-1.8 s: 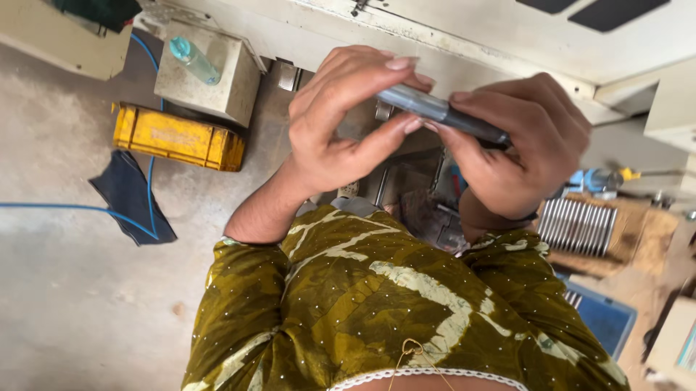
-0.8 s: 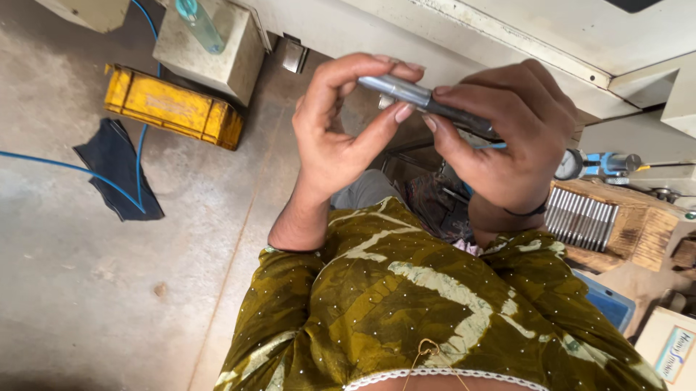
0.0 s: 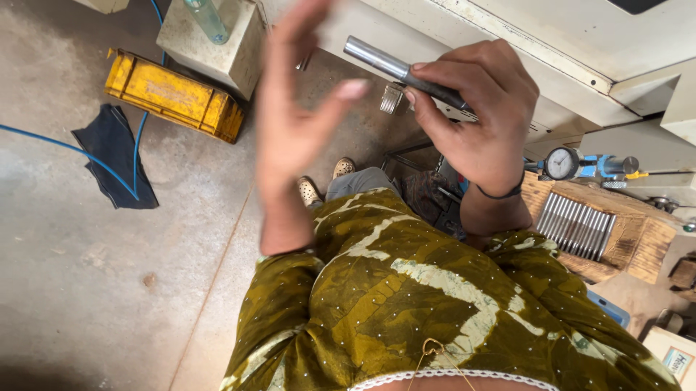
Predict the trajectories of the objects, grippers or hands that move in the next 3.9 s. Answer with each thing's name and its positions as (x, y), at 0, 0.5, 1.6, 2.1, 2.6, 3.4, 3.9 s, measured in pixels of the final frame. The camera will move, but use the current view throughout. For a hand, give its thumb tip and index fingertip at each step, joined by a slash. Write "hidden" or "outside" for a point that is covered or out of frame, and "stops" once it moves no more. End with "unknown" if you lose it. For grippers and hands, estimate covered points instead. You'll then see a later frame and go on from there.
steel rod with a polished end: (409, 75) (425, 89) (431, 80) (431, 79) (430, 78) (422, 80) (421, 78)
left hand: (351, 94)/(307, 25) (262, 20)/outside (413, 86)/(390, 29) (414, 80)/(390, 23) (405, 86)/(386, 22) (395, 76)/(384, 20) (403, 82)/(383, 22)
right hand: (410, 89)/(426, 75) (423, 91)/(439, 87) (433, 85)/(444, 82) (430, 82)/(442, 78) (429, 83)/(439, 78) (425, 88)/(433, 81) (422, 86)/(430, 82)

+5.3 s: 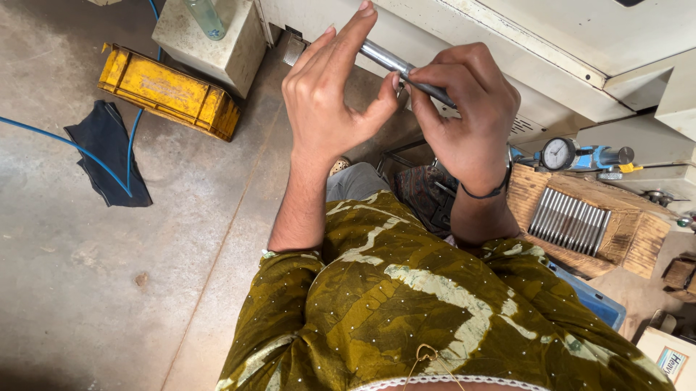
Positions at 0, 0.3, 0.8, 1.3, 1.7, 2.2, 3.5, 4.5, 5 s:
steel rod with a polished end: (409, 73) (399, 72) (400, 72) (401, 72) (403, 69) (400, 72) (386, 111) (377, 124) (378, 116)
left hand: (389, 75)/(371, 11) (378, 72)/(362, 13) (382, 72)/(364, 8) (379, 72)/(369, 7) (372, 76)/(364, 7) (385, 61)/(369, 13) (369, 112)/(366, 106) (308, 81)/(313, 84) (279, 74)/(272, 78)
right hand: (411, 79)/(416, 76) (404, 81)/(409, 75) (402, 83)/(410, 75) (403, 81)/(411, 76) (400, 79)/(414, 68) (397, 81)/(411, 70) (382, 120)/(384, 108) (377, 130)/(389, 119) (383, 123)/(390, 112)

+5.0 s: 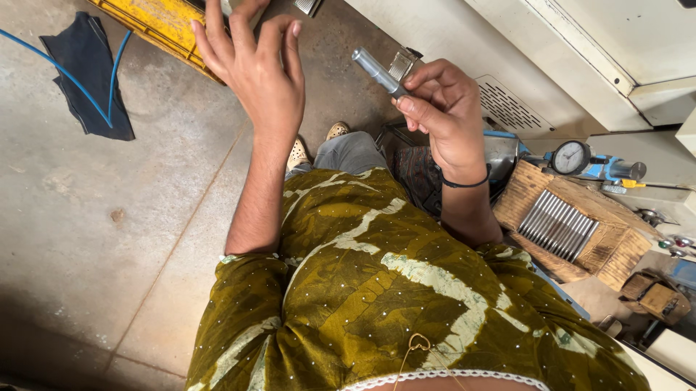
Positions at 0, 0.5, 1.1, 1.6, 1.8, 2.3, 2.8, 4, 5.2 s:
steel rod with a polished end: (398, 91) (396, 94) (391, 102) (403, 97) (396, 91) (403, 131) (421, 173) (391, 161) (471, 172)
small metal plug gauge: hidden hidden hidden hidden hidden hidden (352, 124) hidden (359, 103)
left hand: (294, 25)/(286, 29) (385, 98)/(386, 82) (383, 102)/(397, 90) (269, 43)/(291, 63) (216, 65)/(196, 60) (187, 187)/(181, 197) (361, 128)/(365, 113) (393, 137)/(401, 121) (375, 106)/(380, 95)
right hand: (402, 99)/(411, 88) (408, 94)/(406, 91) (410, 90)/(383, 93) (421, 88)/(400, 96) (415, 84)/(393, 90) (405, 139)/(397, 119) (425, 173)/(424, 164) (380, 178)/(378, 164) (463, 167)/(476, 159)

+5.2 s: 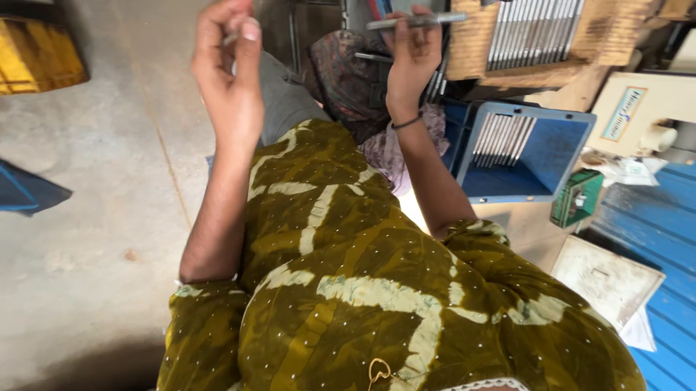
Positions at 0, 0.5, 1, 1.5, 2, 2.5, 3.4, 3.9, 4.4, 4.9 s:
steel rod with a polished end: (418, 21) (453, 9) (458, 5) outside outside outside (357, 28) (308, 83) (373, 96) (375, 94)
small metal plug gauge: (231, 39) (349, 37) (355, 38) (348, 37) (346, 38) (347, 38) hidden hidden hidden hidden
left hand: (251, 27)/(246, 8) (337, 55)/(335, 35) (343, 54)/(340, 35) (337, 47)/(332, 30) (338, 47)/(331, 26) (338, 48)/(333, 27) (326, 81)/(313, 29) (296, 79)/(291, 69) (326, 83)/(310, 46) (332, 82)/(319, 53)
right hand: (406, 21)/outside outside outside outside outside outside (354, 31)/(341, 30) (312, 83)/(323, 81) (367, 91)/(371, 90) (356, 89)/(372, 91)

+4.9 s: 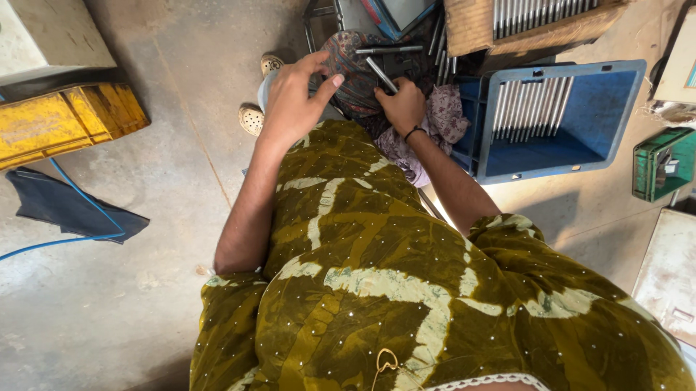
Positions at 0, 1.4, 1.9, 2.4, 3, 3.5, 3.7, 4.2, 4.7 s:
steel rod with a polished end: (390, 86) (299, 84) (305, 82) (321, 102) (343, 90) (405, 94) (412, 88) (403, 60) (405, 67)
dark flat snap gauge: hidden (281, 79) (289, 81) (308, 105) hidden hidden hidden hidden hidden
left hand: (338, 81)/(323, 56) (258, 35)/(289, 61) (263, 37)/(288, 64) (298, 51)/(316, 80) (322, 83)/(328, 74) (318, 76)/(320, 65) (319, 77)/(321, 65) (321, 77)/(324, 63) (325, 77)/(323, 64)
right hand: (371, 85)/(388, 84) (301, 87)/(298, 85) (304, 79)/(299, 84) (311, 116)/(312, 115) (323, 92)/(324, 99) (384, 87)/(395, 101) (395, 82)/(410, 80) (382, 56)/(399, 55) (385, 64)/(403, 58)

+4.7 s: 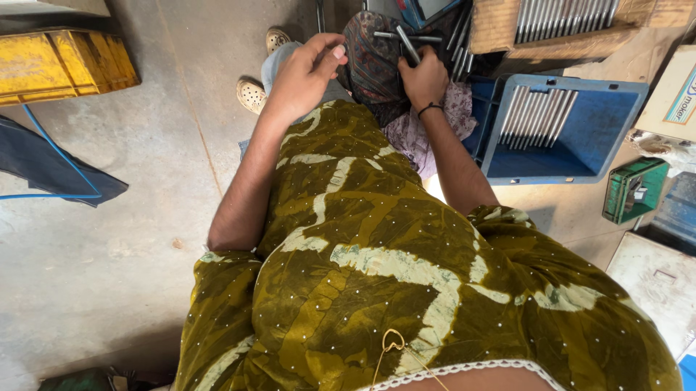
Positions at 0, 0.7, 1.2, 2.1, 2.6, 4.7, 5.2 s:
steel rod with a polished end: (416, 58) (415, 60) (411, 57) (340, 72) (334, 81) hidden hidden
grey notched snap gauge plate: hidden hidden hidden (319, 54) (320, 70) (308, 67) (304, 79)
left hand: (340, 52)/(339, 39) (340, 49)/(340, 37) (341, 54)/(342, 51) (287, 3)/(318, 25) (301, 13)/(329, 48) (293, 57)/(301, 53) (289, 62)/(296, 61)
right hand: (397, 52)/(415, 48) (397, 63)/(414, 60) (383, 56)/(398, 62) (340, 80)/(341, 66) (332, 84)/(333, 86) unknown

